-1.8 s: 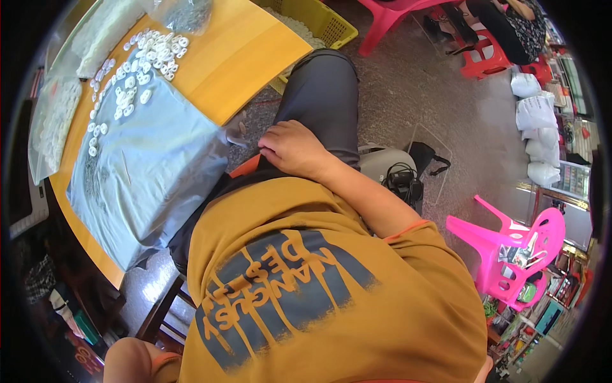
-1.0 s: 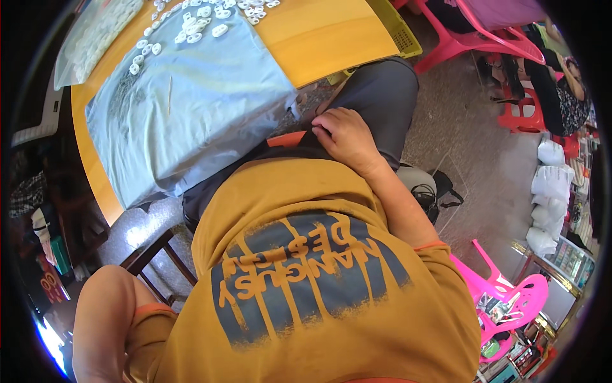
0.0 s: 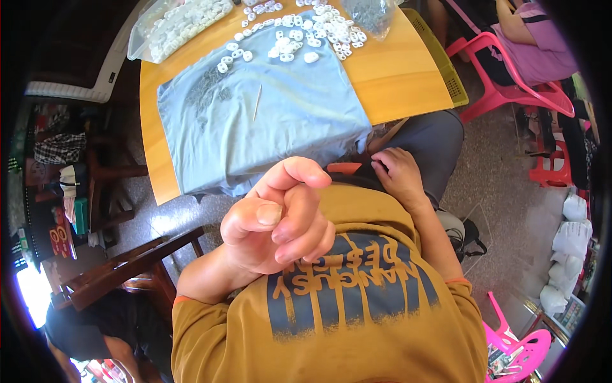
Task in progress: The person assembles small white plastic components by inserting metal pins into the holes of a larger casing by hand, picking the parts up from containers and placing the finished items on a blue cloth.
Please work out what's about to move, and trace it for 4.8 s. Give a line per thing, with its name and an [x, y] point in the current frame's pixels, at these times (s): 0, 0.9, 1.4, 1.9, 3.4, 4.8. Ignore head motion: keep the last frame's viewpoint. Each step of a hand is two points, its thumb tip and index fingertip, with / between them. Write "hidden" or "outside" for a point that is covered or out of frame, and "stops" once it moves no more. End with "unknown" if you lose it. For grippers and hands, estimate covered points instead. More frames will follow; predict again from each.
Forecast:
left hand: [264, 213]/[324, 168] outside unknown
right hand: [377, 162]/[379, 157] [374, 162]/[377, 159] [377, 163]/[379, 159] [376, 162]/[378, 158] [273, 88]/[273, 91] [292, 95]/[294, 92]

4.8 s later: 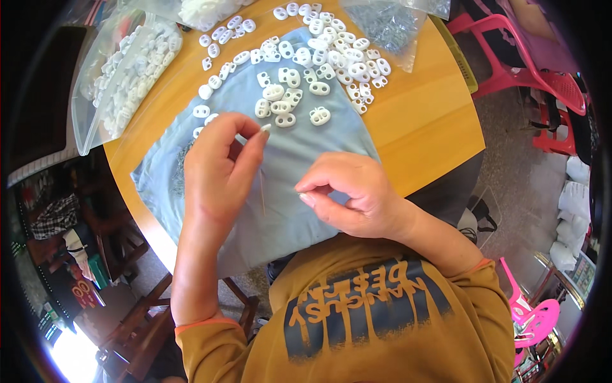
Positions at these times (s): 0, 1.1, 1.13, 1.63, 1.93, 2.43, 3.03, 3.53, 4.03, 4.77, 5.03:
small white plastic cord-lock insert: [265, 128] [211, 155] [210, 155] [211, 156] [212, 156] [216, 145] [180, 133] [190, 131] [200, 133] [210, 149] [200, 146]
white oval two-hole casing: [319, 116] [319, 116] [319, 116] [319, 116] [319, 116] [319, 116] [319, 116] [319, 116] [318, 107] [242, 135] [204, 127]
small metal spring: hidden [210, 150] [209, 150] [210, 152] [211, 151] hidden hidden hidden [204, 122] [216, 140] [204, 139]
left hand: [260, 136]/[256, 129] [201, 158]/[192, 146] [201, 158]/[192, 147] [199, 158]/[195, 145] [203, 160]/[197, 147] [207, 148]/[206, 136] [169, 138]/[172, 122] [176, 134]/[181, 120] [187, 138]/[192, 123] [195, 149]/[195, 135] [187, 149]/[189, 134]
right hand: [309, 192]/[310, 189] [221, 141]/[214, 142] [220, 141]/[213, 142] [218, 145]/[215, 147] [218, 143]/[215, 149] [220, 137]/[221, 142] [276, 28]/[276, 22] [334, 120]/[334, 109] [328, 108]/[328, 100] [255, 112]/[245, 124] [213, 106]/[206, 109]

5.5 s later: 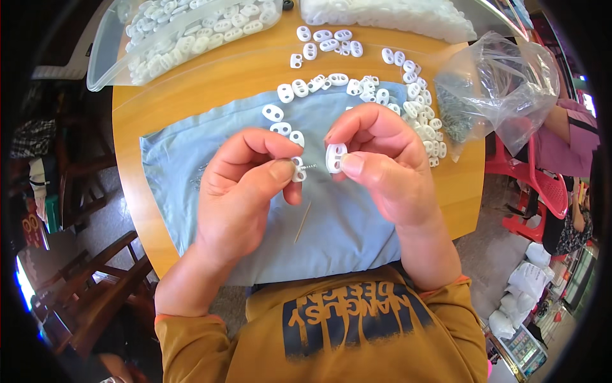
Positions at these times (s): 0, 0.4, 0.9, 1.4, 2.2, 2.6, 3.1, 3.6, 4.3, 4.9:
small white plastic cord-lock insert: [298, 169] [301, 173] [298, 167] [301, 166] [306, 167] [307, 166] [304, 167] [300, 170] [308, 174] [320, 194]
white oval two-hole casing: [336, 158] [327, 161] [326, 163] [316, 163] [318, 159] [315, 155] [311, 155] [307, 161] [312, 161] [322, 181]
left hand: [281, 161]/[287, 146] [284, 165]/[290, 154] [282, 160]/[290, 147] [286, 160]/[289, 145] [293, 163]/[294, 131] [295, 164]/[292, 127] [294, 167]/[290, 129] [291, 176]/[285, 136] [298, 184]/[297, 129] [303, 208]/[308, 149]
right hand: [349, 160]/[334, 133] [341, 160]/[325, 140] [340, 161]/[323, 141] [330, 165]/[316, 147] [333, 159]/[318, 142] [324, 167]/[312, 137] [311, 176]/[303, 133] [315, 174]/[300, 143] [311, 185]/[303, 141] [321, 206]/[310, 161]

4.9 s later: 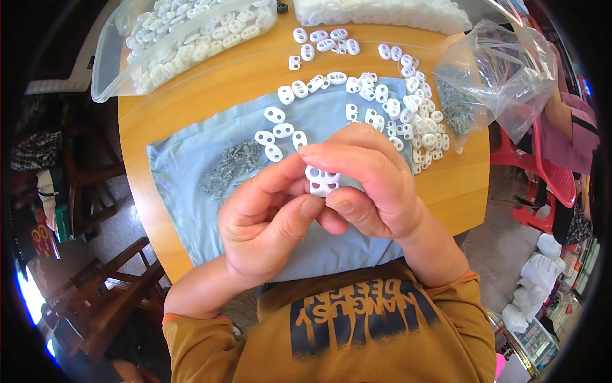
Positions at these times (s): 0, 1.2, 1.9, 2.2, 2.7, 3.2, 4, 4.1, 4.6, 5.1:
small white plastic cord-lock insert: [322, 189] [330, 194] [328, 194] [334, 200] [336, 196] [331, 192] hidden hidden hidden hidden
white oval two-hole casing: [323, 175] [332, 187] [330, 187] [335, 191] [336, 185] [330, 184] [331, 197] [336, 198] [330, 172] hidden
left hand: [307, 204]/[309, 145] [326, 208]/[319, 174] [326, 213]/[317, 176] [328, 217]/[316, 172] [337, 211]/[321, 158] [333, 205]/[324, 157] [335, 212]/[330, 173] [336, 214]/[327, 172] [321, 187]/[318, 155] [131, 31]/[137, 11]
right hand: [323, 200]/[310, 157] [334, 202]/[319, 168] [333, 196]/[321, 176] [338, 207]/[324, 179] [339, 198]/[334, 168] [335, 184]/[334, 172] [331, 201]/[330, 184] [334, 204]/[331, 184] [333, 180]/[328, 154] [352, 129]/[354, 112]

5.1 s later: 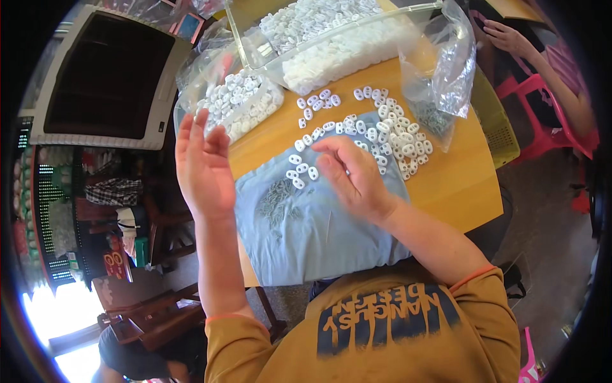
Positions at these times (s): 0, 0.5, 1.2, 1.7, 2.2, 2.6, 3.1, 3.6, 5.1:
small metal spring: hidden hidden hidden hidden [288, 184] [299, 162] [332, 132] [346, 123] [318, 165]
small white plastic cord-lock insert: hidden hidden hidden hidden hidden hidden hidden [332, 177] [288, 159]
left hand: [201, 129]/[199, 115] [404, 337]/[483, 320] [320, 218]/[321, 207] [293, 197]/[294, 193] [287, 190]/[288, 187] [299, 164]/[299, 161] [307, 164]/[312, 152] [332, 180]/[331, 169] [287, 164]/[284, 161]
right hand: [322, 157]/[321, 147] [346, 115]/[335, 118] [336, 125]/[332, 128] [328, 132]/[326, 131] [310, 162]/[313, 160] [308, 161]/[312, 169] [342, 128]/[341, 134] [357, 119]/[354, 122] [328, 169]/[328, 165]

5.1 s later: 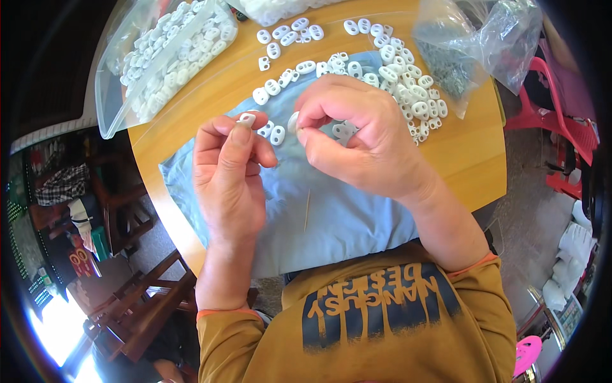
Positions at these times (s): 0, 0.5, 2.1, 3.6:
small metal spring: [296, 128] [287, 140] [280, 136] [281, 133]
small white plastic cord-lock insert: [247, 120] [277, 146] [273, 139] [265, 136]
left hand: [245, 128]/[241, 123] [266, 151]/[261, 127] [271, 149]/[261, 131] [254, 144]/[255, 119]
right hand: [312, 135]/[313, 129] [305, 133]/[299, 133] [293, 138]/[292, 136] [353, 155]/[358, 145]

